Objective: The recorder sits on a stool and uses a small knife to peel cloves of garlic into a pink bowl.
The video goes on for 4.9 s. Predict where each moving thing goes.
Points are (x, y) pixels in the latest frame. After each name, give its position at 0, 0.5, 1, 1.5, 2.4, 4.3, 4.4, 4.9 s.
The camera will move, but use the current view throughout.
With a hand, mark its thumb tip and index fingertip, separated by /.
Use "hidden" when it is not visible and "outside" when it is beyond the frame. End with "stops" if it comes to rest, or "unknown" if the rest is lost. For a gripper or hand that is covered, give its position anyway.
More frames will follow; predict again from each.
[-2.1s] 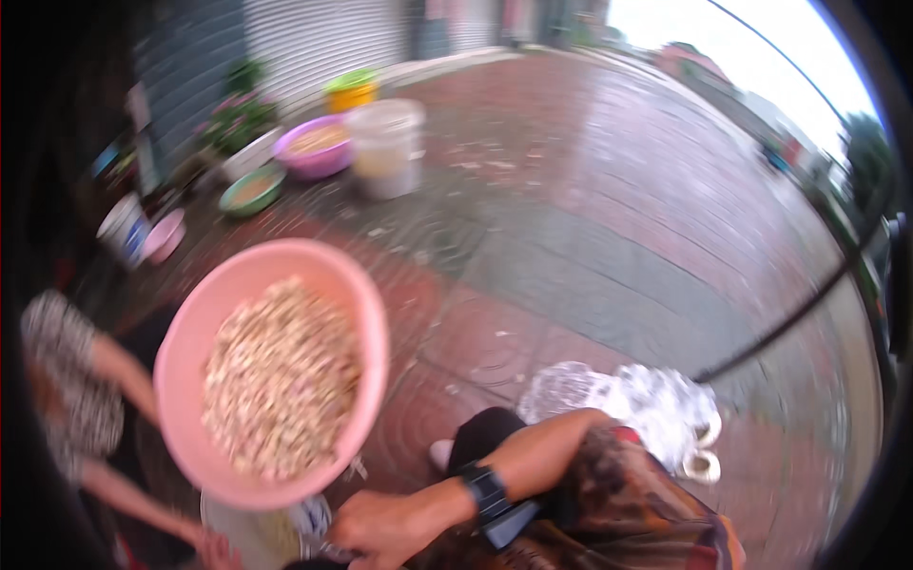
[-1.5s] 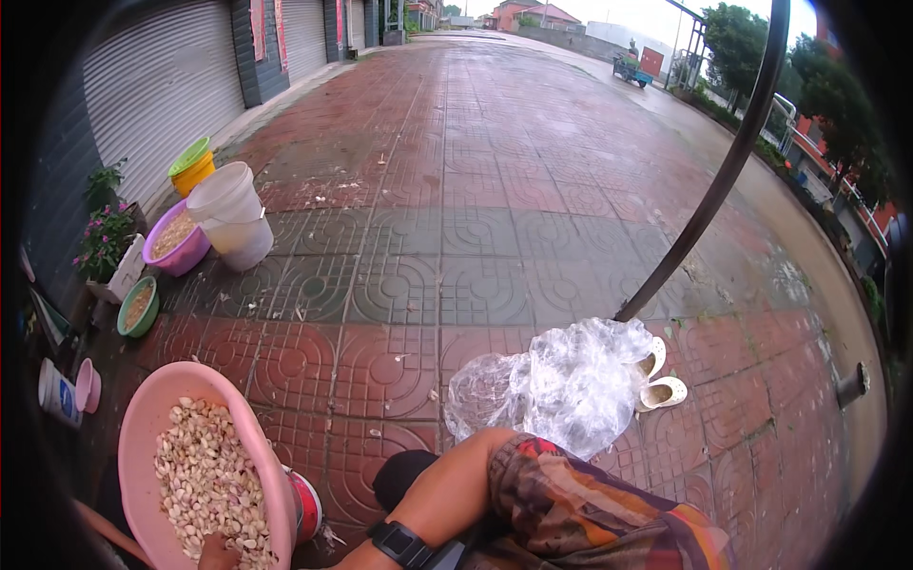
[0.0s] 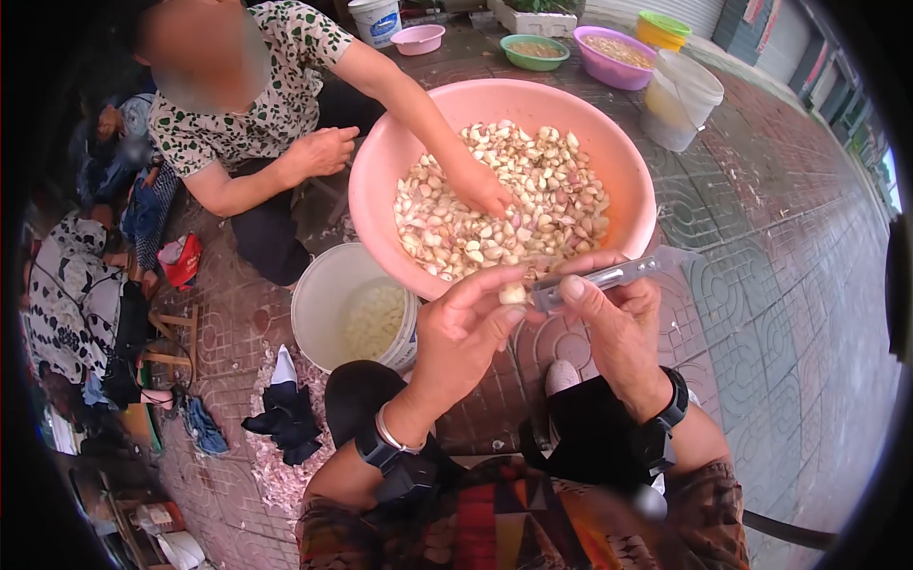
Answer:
small metal knife: (611, 276) (592, 270) (601, 290) (607, 278) (600, 259) (475, 468) (468, 465) hidden
garlic clove: (512, 295) (510, 309) (499, 304) (518, 323) (504, 309) hidden hidden hidden
left hand: (524, 311)/(521, 270) (517, 325)/(512, 292) (513, 320)/(509, 270) (523, 332)/(520, 261) (508, 325)/(509, 292) (471, 239)/(481, 223) (495, 232)/(507, 224) (481, 241)/(486, 236)
right hand: (570, 283)/(568, 272) (559, 278)/(552, 274) (551, 309)/(553, 296) (544, 309)/(550, 299) (566, 298)/(555, 289) (518, 440)/(507, 426) (512, 437)/(502, 423) (477, 399)/(475, 384)

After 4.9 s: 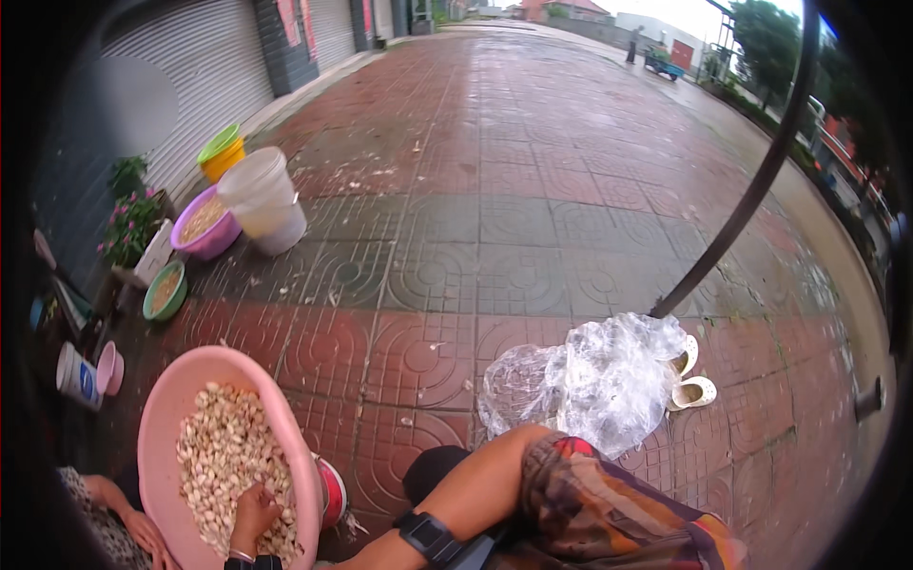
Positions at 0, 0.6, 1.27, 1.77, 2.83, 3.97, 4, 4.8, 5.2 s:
small metal knife: hidden hidden (240, 535) (236, 516) (252, 526) (269, 504) (266, 514) (275, 525) (275, 496)
garlic clove: hidden hidden hidden hidden hidden (287, 553) (285, 558) (301, 567) outside
left hand: (271, 506)/(269, 500) (248, 506)/(245, 493) (257, 557)/(255, 533) (275, 569)/(263, 544) (290, 569)/(276, 559) (298, 560)/(270, 546) (298, 564)/(269, 550) (308, 567)/(283, 563) outside/(274, 555)
right hand: outside outside (257, 546)/(244, 540) (253, 555)/(250, 548) outside/(255, 567) (270, 539)/(257, 528) (268, 545)/(254, 534) (273, 547)/(272, 548) (279, 528)/(272, 523)

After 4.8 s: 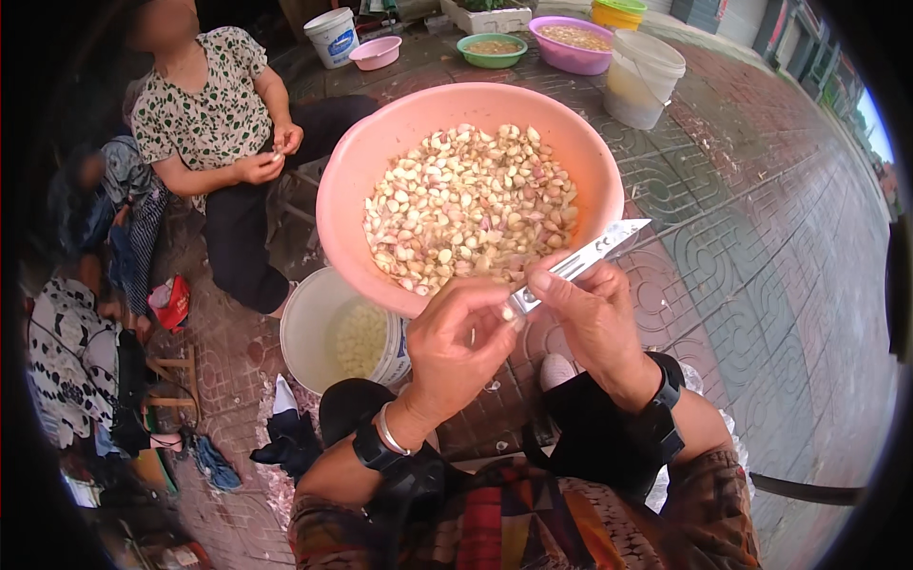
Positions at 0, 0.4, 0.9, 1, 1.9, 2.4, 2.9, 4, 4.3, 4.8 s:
small metal knife: (578, 264) (598, 248) (590, 268) (583, 263) (577, 281) (615, 320) (626, 376) (625, 364) (637, 370) (619, 373)
garlic clove: (509, 312) (489, 304) (504, 308) (503, 309) (516, 336) (548, 360) (517, 391) hidden hidden hidden
left hand: (508, 319)/(504, 293) (497, 317)/(500, 279) (503, 317)/(509, 289) (506, 318)/(512, 297) (512, 332)/(510, 322) (545, 375)/(543, 345) (506, 387)/(522, 376) (419, 256)/(427, 246) (420, 265)/(432, 262) (423, 270)/(420, 266)
right hand: (542, 274)/(532, 273) (557, 268)/(552, 258) (531, 293)/(527, 282) (536, 287)/(530, 280) (549, 296)/(541, 285) (584, 328)/(576, 324) (619, 385)/(605, 377) (595, 384)/(592, 370) (613, 387)/(610, 372) (599, 373)/(599, 359)

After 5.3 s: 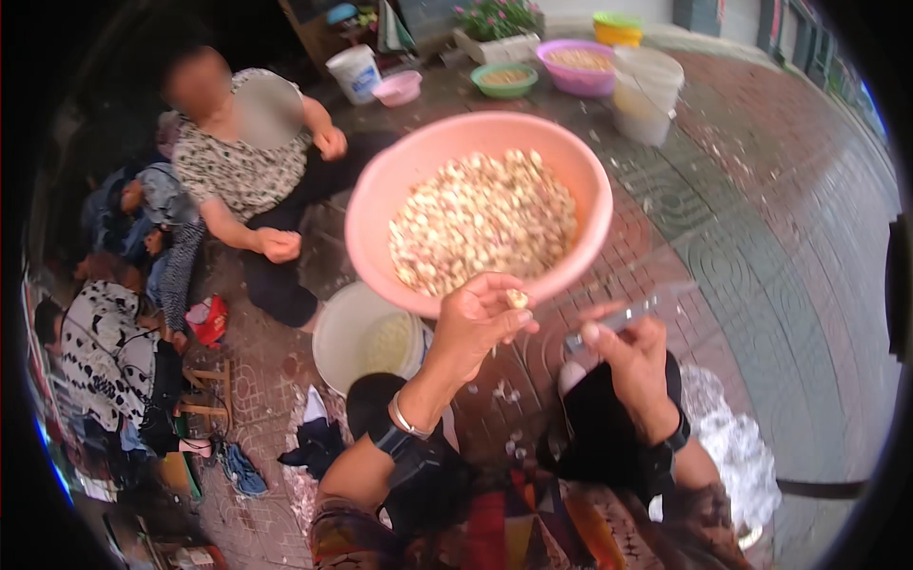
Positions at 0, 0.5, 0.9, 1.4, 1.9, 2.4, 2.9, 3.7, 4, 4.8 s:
small metal knife: (625, 316) (593, 312) (589, 312) (587, 317) (593, 318) (593, 330) (595, 316) (589, 318) (588, 317) (609, 316)
garlic clove: (516, 298) (527, 348) (527, 353) (531, 350) (525, 346) (530, 358) (528, 355) (538, 366) (541, 362) (531, 357)
left hand: (530, 319)/(528, 293) (530, 361)/(530, 330) (523, 361)/(530, 330) (538, 361)/(534, 335) (519, 346)/(536, 332) (537, 369)/(537, 342) (532, 361)/(540, 341) (543, 377)/(538, 352) (542, 382)/(542, 349) (522, 353)/(535, 345)
right hand: (589, 332)/(586, 320) (555, 325)/(552, 313) (551, 330)/(549, 321) (562, 323)/(556, 320) (575, 340)/(563, 338) (547, 346)/(546, 334) (558, 338)/(559, 336) (570, 328)/(562, 324) (567, 330)/(559, 329) (579, 328)/(575, 315)

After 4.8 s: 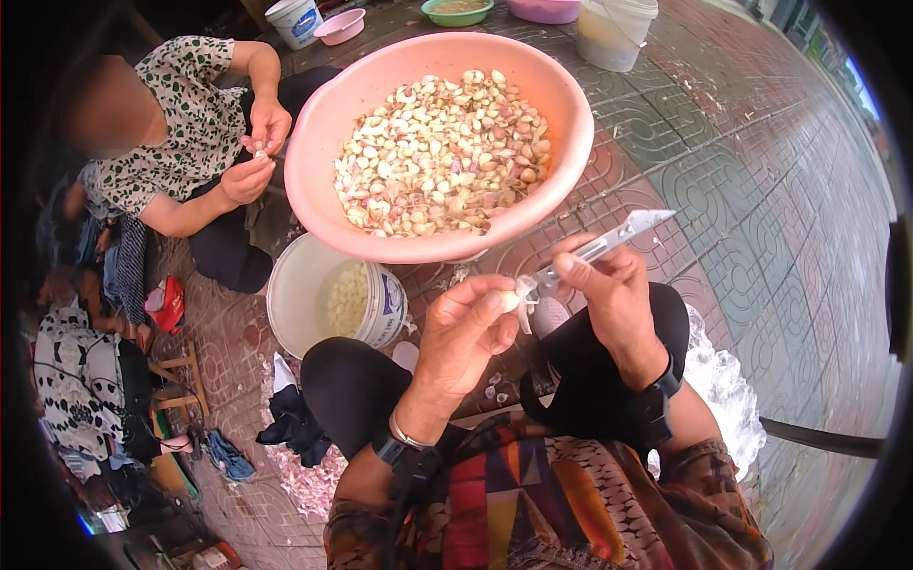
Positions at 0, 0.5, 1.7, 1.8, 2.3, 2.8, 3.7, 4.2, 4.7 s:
small metal knife: (598, 247) (593, 290) (615, 242) (575, 273) (604, 265) (616, 272) (585, 264) (571, 271) (589, 251)
garlic clove: (508, 301) (496, 293) (483, 307) (430, 304) hidden hidden hidden hidden hidden
left hand: (497, 297)/(511, 285) (477, 288)/(496, 276) (502, 316)/(511, 276) (448, 316)/(451, 274) (287, 256)/(269, 234) (447, 226)/(455, 218) (503, 309)/(497, 277) (501, 314)/(501, 289) (500, 304)/(497, 282)
right hand: (563, 262)/(556, 247) (535, 313)/(535, 281) (598, 248)/(582, 238) (545, 303)/(538, 290) (560, 284)/(556, 268) (564, 301)/(559, 285) (536, 284)/(531, 263) (523, 291)/(521, 279) (542, 271)/(539, 264)

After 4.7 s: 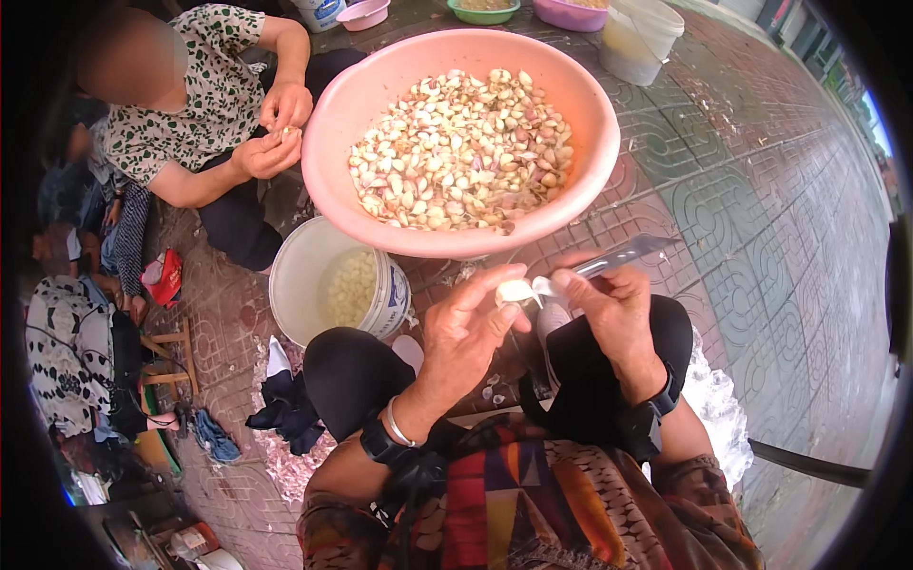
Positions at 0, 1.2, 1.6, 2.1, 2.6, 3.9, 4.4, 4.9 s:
small metal knife: (611, 261) (588, 285) (573, 287) (565, 257) (542, 282) (535, 347) (548, 369) (606, 266)
garlic clove: (514, 291) (518, 318) (510, 312) (496, 302) (508, 309) hidden hidden hidden
garlic clove: hidden hidden hidden hidden hidden hidden (431, 169) (500, 213)
left hand: (520, 306)/(517, 283) (522, 324)/(519, 264) (525, 331)/(513, 247) (493, 294)/(502, 255) (508, 302)/(507, 259) (383, 205)/(389, 206) (429, 175)/(440, 171) (489, 199)/(512, 193)
right hand: (562, 276)/(559, 270) (536, 312)/(535, 302) (524, 317)/(528, 301) (548, 290)/(539, 293) (532, 314)/(525, 313) (533, 360)/(538, 338) (548, 362)/(554, 344) (562, 290)/(564, 273)

